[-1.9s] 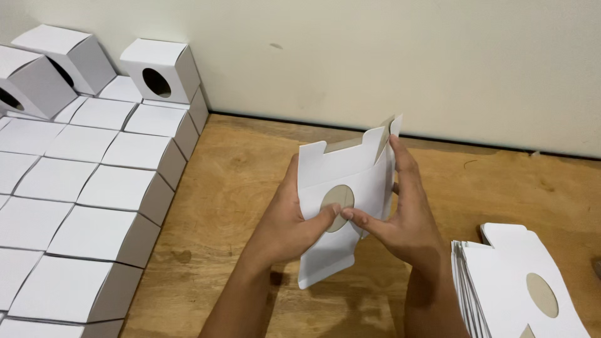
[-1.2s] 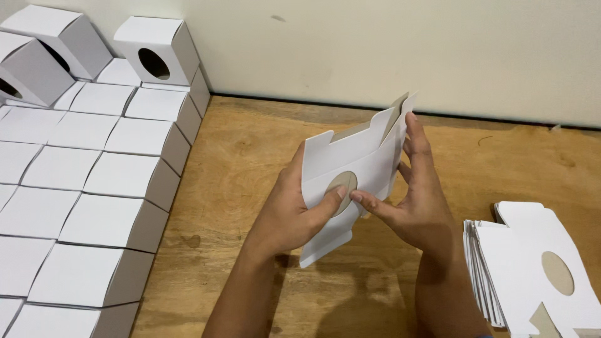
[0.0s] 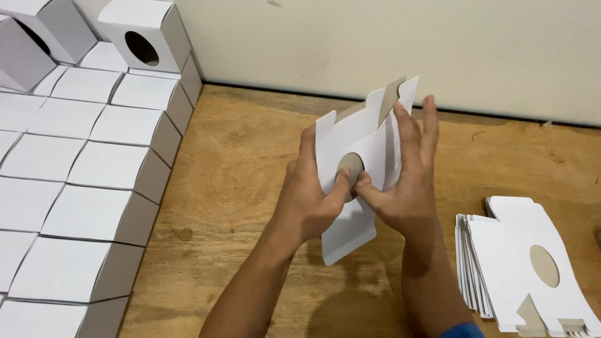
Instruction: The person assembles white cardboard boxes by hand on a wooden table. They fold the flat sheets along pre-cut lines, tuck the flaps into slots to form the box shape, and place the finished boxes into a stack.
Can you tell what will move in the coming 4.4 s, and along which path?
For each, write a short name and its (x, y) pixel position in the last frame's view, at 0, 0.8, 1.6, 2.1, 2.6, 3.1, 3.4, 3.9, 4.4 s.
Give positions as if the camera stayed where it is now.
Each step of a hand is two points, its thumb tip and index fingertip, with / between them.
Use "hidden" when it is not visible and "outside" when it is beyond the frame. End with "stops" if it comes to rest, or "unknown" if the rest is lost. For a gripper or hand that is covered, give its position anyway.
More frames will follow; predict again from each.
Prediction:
white cardboard box with oval window: (359, 165) (369, 170) (371, 159) (378, 145) (366, 157) (337, 191) (333, 203) (333, 204) (327, 203)
left hand: (344, 170)/(330, 119) (354, 178)/(346, 127) (356, 182)/(354, 136) (354, 174)/(348, 124) (344, 160)/(321, 112) (358, 195)/(350, 159) (355, 219)/(349, 183) (356, 213)/(346, 178) (289, 186)/(296, 185)
right hand: (362, 173)/(396, 106) (370, 157)/(400, 108) (377, 146)/(401, 124) (377, 156)/(417, 100) (375, 167)/(442, 97) (356, 172)/(383, 133) (348, 188)/(345, 175) (361, 221)/(366, 206) (330, 198)/(331, 193)

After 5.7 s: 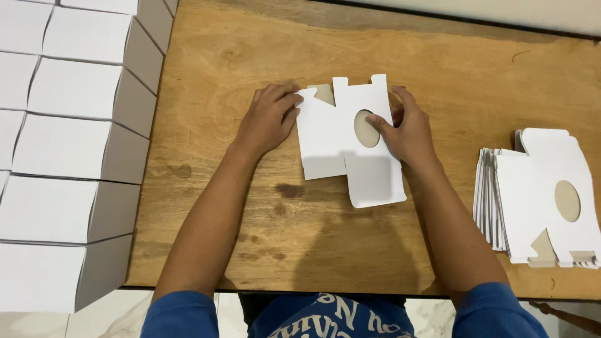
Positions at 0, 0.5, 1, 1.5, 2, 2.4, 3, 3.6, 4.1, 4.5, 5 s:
white cardboard box with oval window: (347, 136) (399, 72) (448, 57) (446, 65) (412, 71) (399, 89) (399, 112) (396, 89) (404, 65) (399, 88) (418, 52)
left hand: (297, 111)/(301, 102) (380, 92)/outside (423, 89)/outside (407, 61)/(367, 7) (382, 42)/(340, 15) (365, 47)/(340, 18) (423, 116)/(410, 76) (396, 92)/(362, 110) (400, 92)/(367, 100) (366, 84)/(352, 92) (374, 26)/outside
right hand: (369, 118)/(393, 91) (428, 72)/(480, 16) (480, 90)/outside (508, 96)/(567, 8) (411, 112)/(427, 64) (411, 85)/(404, 73) (431, 79)/(412, 70) (424, 92)/(404, 98) (440, 80)/(408, 94) (516, 104)/(545, 33) (444, 119)/(477, 87)

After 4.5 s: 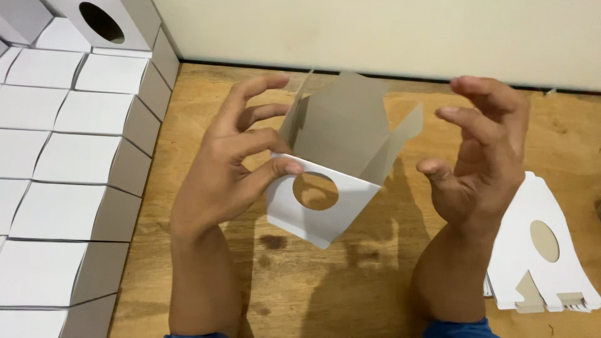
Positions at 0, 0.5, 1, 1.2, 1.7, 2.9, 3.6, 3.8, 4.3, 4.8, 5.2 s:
white cardboard box with oval window: (333, 160) (346, 131) (363, 108) (360, 98) (365, 100) (368, 95) (363, 86) (366, 89) (363, 109) (395, 118) (383, 159)
left hand: (303, 159)/(298, 163) (304, 117)/(272, 96) (341, 129)/(321, 130) (359, 148)/(341, 145) (402, 177)/(358, 166) (367, 168)/(327, 92) (365, 151)/(366, 142) (384, 171)/(386, 150) (382, 193)/(366, 194) (344, 177)/(324, 115) (357, 203)/(373, 152)
right hand: (427, 170)/(443, 113) (379, 181)/(403, 153) (404, 159)/(407, 128) (428, 157)/(431, 105) (403, 121)/(541, 94) (386, 128)/(386, 123) (396, 124)/(399, 127) (414, 143)/(427, 84) (426, 118)/(437, 81) (457, 131)/(464, 88) (427, 131)/(425, 105)

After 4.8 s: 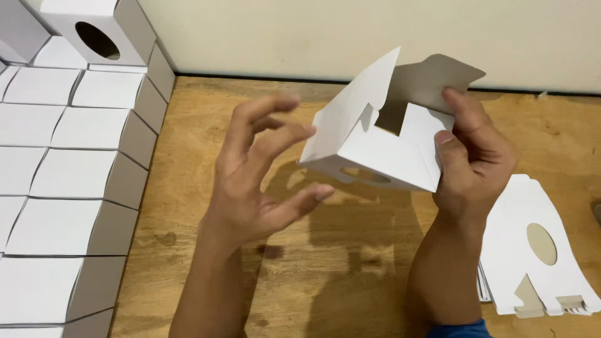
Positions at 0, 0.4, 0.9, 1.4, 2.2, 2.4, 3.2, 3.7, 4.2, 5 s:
white cardboard box with oval window: (385, 127) (374, 168) (384, 167) (381, 116) (411, 105) (392, 107) (384, 122) (374, 121) (363, 118) (327, 123)
left hand: (333, 189)/(311, 129) (348, 212)/(362, 162) (348, 207)/(366, 156) (398, 169)/(349, 122) (365, 191)/(331, 167) (367, 165)/(336, 105) (348, 167)/(312, 117) (330, 166)/(304, 118) (340, 170)/(300, 119) (281, 132)/(281, 100)
right hand: (445, 138)/(450, 96) (416, 140)/(414, 114) (439, 122)/(436, 104) (391, 157)/(459, 140) (392, 147)/(473, 111) (379, 162)/(445, 130) (375, 158)/(468, 98) (375, 175)/(440, 103) (401, 151)/(423, 85) (390, 148)/(374, 117)

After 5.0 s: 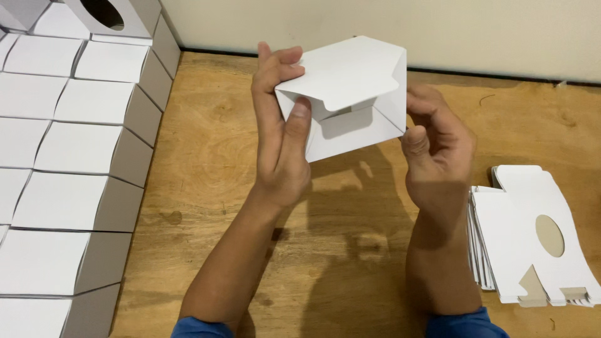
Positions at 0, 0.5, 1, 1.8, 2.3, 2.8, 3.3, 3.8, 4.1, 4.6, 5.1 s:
white cardboard box with oval window: (347, 99) (355, 109) (354, 110) (350, 115) (361, 104) (333, 109) (315, 176) (310, 177) (309, 177) (308, 177) (293, 193)
left hand: (300, 106)/(301, 71) (309, 97)/(324, 56) (326, 129)/(346, 78) (360, 131)/(352, 97) (352, 134)/(367, 120) (332, 140)/(335, 125) (315, 212)/(314, 200) (313, 211)/(310, 206) (308, 209)/(308, 209) (309, 212)/(307, 201) (308, 201)/(288, 157)
right hand: (413, 128)/(395, 95) (401, 125)/(415, 84) (430, 124)/(418, 122) (382, 114)/(389, 99) (391, 130)/(398, 120) (349, 133)/(355, 123) (332, 205)/(329, 192) (337, 225)/(330, 206) (337, 201)/(327, 196) (348, 200)/(339, 176) (338, 198)/(334, 186)

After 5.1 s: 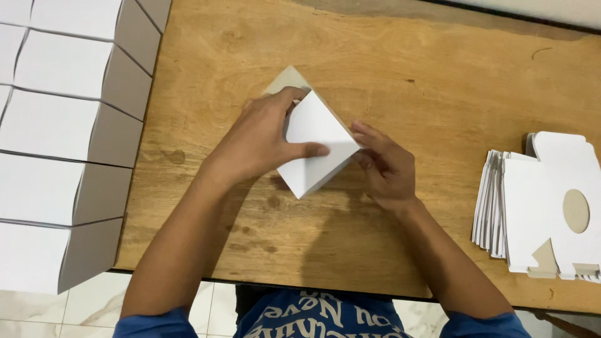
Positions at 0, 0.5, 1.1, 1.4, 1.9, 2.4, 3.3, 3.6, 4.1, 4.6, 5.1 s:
white cardboard box with oval window: (310, 141) (333, 175) (324, 141) (296, 132) (342, 131) (343, 132) (346, 129) (348, 128) (355, 132) (379, 151) (380, 139)
left hand: (327, 151)/(307, 99) (337, 185)/(349, 157) (339, 159)/(333, 177) (321, 159)/(325, 169) (373, 199)/(355, 173) (355, 169)/(346, 176) (354, 169)/(345, 169) (357, 168)/(342, 176) (308, 135)/(299, 110) (354, 185)/(358, 162) (364, 179)/(367, 165)
right hand: (359, 152)/(356, 137) (387, 172)/(386, 145) (386, 166)/(386, 126) (377, 197)/(387, 133) (361, 184)/(380, 146) (374, 172)/(379, 133) (362, 158)/(367, 154) (373, 149)/(378, 155) (396, 151)/(393, 137) (406, 147)/(409, 122) (359, 181)/(364, 162)

